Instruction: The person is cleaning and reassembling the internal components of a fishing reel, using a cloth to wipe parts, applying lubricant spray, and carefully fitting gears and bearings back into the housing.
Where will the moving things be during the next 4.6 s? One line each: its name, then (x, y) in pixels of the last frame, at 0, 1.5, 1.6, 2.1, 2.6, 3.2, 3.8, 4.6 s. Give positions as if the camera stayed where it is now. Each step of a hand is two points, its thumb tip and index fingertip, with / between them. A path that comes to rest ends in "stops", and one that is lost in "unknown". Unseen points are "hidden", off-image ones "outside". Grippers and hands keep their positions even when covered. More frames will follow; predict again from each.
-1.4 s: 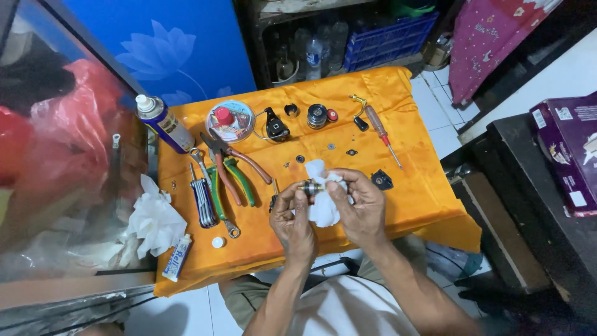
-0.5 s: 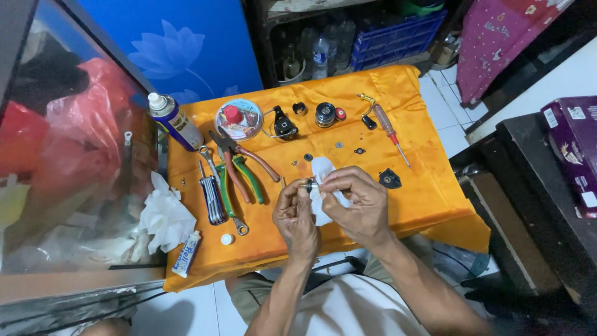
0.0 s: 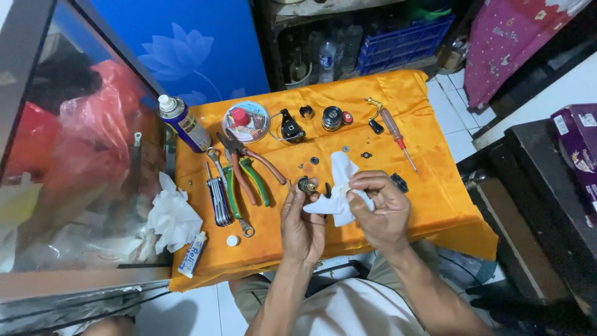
white wiping tissue: (340, 191) (335, 202) (340, 202) (337, 201) (335, 204) (333, 206) (338, 213) (333, 200)
left hand: (301, 190)/(306, 181) (304, 195)/(309, 187) (302, 193)/(306, 186) (300, 193)/(308, 191) (301, 192)/(310, 191) (312, 199)/(302, 185) (321, 202)/(308, 187) (306, 196)/(305, 180)
right hand: (349, 192)/(351, 186) (343, 186)/(338, 180) (351, 184)/(341, 178) (322, 198)/(320, 184) (320, 198)/(317, 186) (327, 189)/(324, 182) (331, 190)/(326, 182) (325, 196)/(324, 189)

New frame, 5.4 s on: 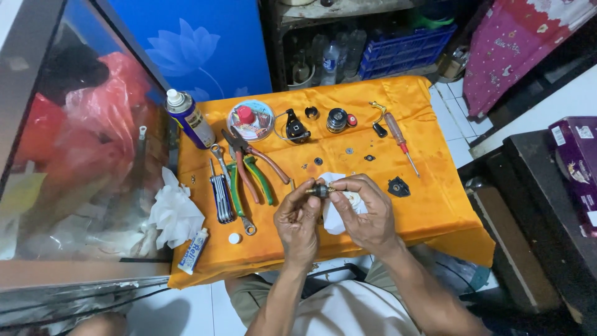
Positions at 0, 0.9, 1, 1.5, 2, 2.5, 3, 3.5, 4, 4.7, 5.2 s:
brass pinion gear with bearing assembly: (320, 190) (322, 191) (322, 190) (317, 191) (317, 191) (300, 190) (239, 193) (211, 202) (226, 188) (301, 159) (302, 157)
white wiping tissue: (338, 203) (338, 215) (338, 213) (339, 208) (342, 211) (321, 213) (268, 230) (243, 239) (256, 228) (313, 201) (314, 200)
blue lubricant spray can: (191, 120) (191, 120) (191, 120) (191, 120) (191, 120) (191, 120) (191, 120) (178, 114) (227, 73) (339, 199) (338, 197)
left hand: (315, 198)/(311, 181) (323, 201)/(305, 181) (320, 201)/(309, 185) (304, 192)/(309, 182) (308, 194)/(314, 188) (296, 193)/(303, 185) (233, 201)/(238, 185) (201, 213)/(214, 202) (218, 196)/(224, 188) (288, 162)/(290, 156) (292, 162)/(293, 155)
right hand: (335, 190)/(332, 183) (334, 190)/(330, 184) (335, 190)/(331, 185) (329, 196)/(330, 188) (330, 200)/(331, 188) (315, 216)/(319, 202) (279, 205)/(286, 172) (161, 127)/(161, 83) (234, 51)/(263, 4) (313, 193)/(314, 150) (312, 193)/(313, 151)

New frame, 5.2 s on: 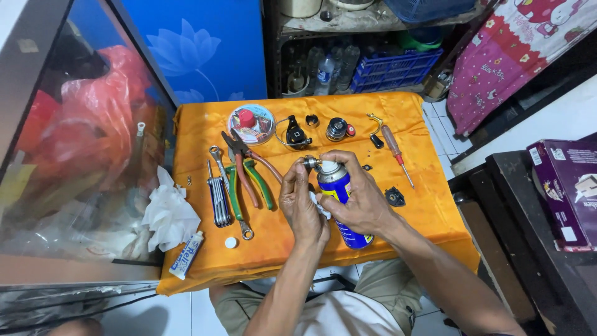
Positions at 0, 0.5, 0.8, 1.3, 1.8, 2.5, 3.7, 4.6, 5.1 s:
brass pinion gear with bearing assembly: (310, 162) (310, 163) (315, 164) (313, 164) (310, 163) (299, 165) (249, 188) (317, 161) (320, 169)
white wiping tissue: (320, 205) (321, 205) (323, 206) (310, 196) (304, 193) (305, 205) (219, 213) (292, 183) (295, 192)
blue lubricant spray can: (343, 203) (343, 205) (357, 203) (373, 177) (370, 168) (350, 130) (190, 121) (206, 120) (206, 120)
left hand: (300, 167)/(300, 161) (301, 168)/(301, 161) (302, 166)/(306, 161) (307, 164)/(307, 154) (307, 165)/(304, 155) (285, 167)/(289, 162) (236, 189)/(242, 182) (304, 156)/(309, 151) (317, 172)/(315, 157)
right hand: (320, 198)/(323, 157) (321, 198)/(325, 158) (331, 203)/(331, 160) (337, 189)/(304, 154) (339, 183)/(302, 144) (321, 140)/(301, 93) (176, 133)/(181, 80) (325, 170)/(327, 163) (327, 177)/(327, 169)

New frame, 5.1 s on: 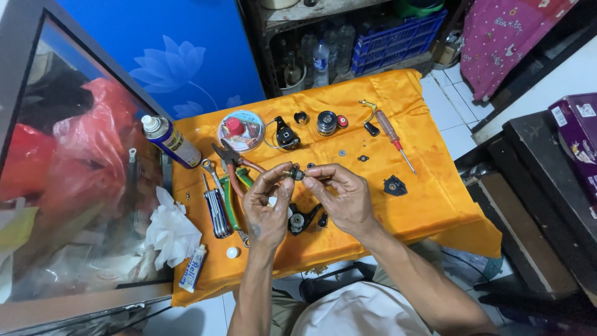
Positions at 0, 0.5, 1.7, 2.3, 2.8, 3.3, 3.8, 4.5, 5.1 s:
brass pinion gear with bearing assembly: (297, 174) (297, 176) (298, 179) (306, 179) (307, 180) (307, 181) (309, 181) (315, 180) (315, 181)
white wiping tissue: (272, 201) (272, 203) (280, 204) (288, 204) (289, 205) (290, 206) (291, 207) (296, 206) (297, 205)
left hand: (292, 177)/(289, 162) (291, 180)/(289, 166) (299, 182)/(291, 167) (306, 184)/(298, 170) (306, 184)/(299, 170) (306, 186)/(299, 172) (306, 186)/(300, 172) (309, 186)/(305, 172) (311, 185)/(306, 171)
right hand: (306, 180)/(305, 172) (307, 183)/(305, 174) (306, 190)/(309, 177) (317, 186)/(315, 182) (318, 186)/(313, 187) (316, 188)/(317, 183) (317, 186)/(317, 184) (324, 185)/(322, 183) (324, 187)/(324, 182)

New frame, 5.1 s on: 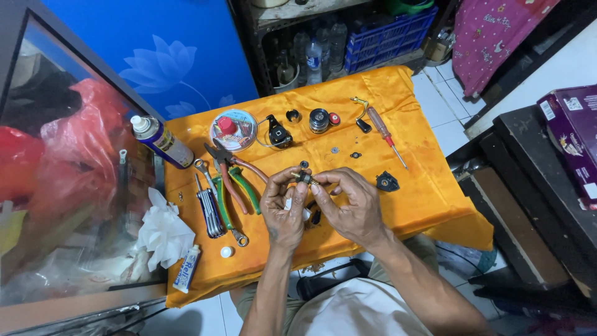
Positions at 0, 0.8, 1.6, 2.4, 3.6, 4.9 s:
brass pinion gear with bearing assembly: (306, 177) (318, 173) (319, 173) (317, 173) (316, 172) (299, 169)
white wiping tissue: (288, 203) (300, 199) (301, 199) (301, 200) (301, 200) (315, 205)
left hand: (302, 182)/(297, 168) (314, 179)/(308, 165) (313, 179)/(307, 165) (313, 179)/(306, 165) (314, 180)/(307, 163) (290, 177)/(296, 168)
right hand: (314, 184)/(314, 178) (329, 179)/(329, 172) (330, 178)/(330, 172) (329, 179)/(329, 171) (328, 176)/(329, 168) (313, 211)/(305, 198)

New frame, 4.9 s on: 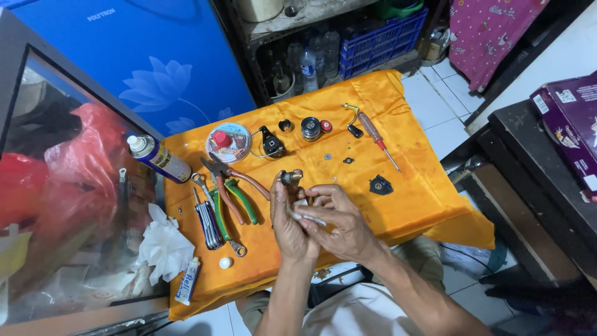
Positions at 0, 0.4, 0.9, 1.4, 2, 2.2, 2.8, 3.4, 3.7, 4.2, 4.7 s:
brass pinion gear with bearing assembly: (290, 177) (289, 180) (303, 181) (304, 180) (309, 185) (305, 185) (309, 184) (306, 185) (305, 186) (299, 185) (310, 184)
white wiping tissue: (307, 212) (321, 188) (308, 180) (325, 177) (325, 190) (325, 188) (323, 187) (318, 187) (314, 186) (317, 192) (316, 202)
left hand: (281, 186)/(287, 176) (279, 187)/(281, 176) (297, 189)/(294, 179) (294, 186)/(291, 177) (300, 190)/(296, 182) (294, 191)/(291, 183) (298, 190)/(297, 185) (295, 189)/(294, 184) (298, 190)/(295, 185) (291, 193)/(291, 186) (298, 192)/(297, 187)
right hand: (304, 217)/(295, 205) (340, 189)/(334, 180) (314, 186)/(309, 179) (337, 175)/(333, 168) (328, 181)/(326, 171) (343, 176)/(335, 171) (333, 182)/(331, 176) (333, 181)/(332, 175) (320, 187)/(321, 179) (326, 191)/(334, 181) (324, 188)/(321, 173)

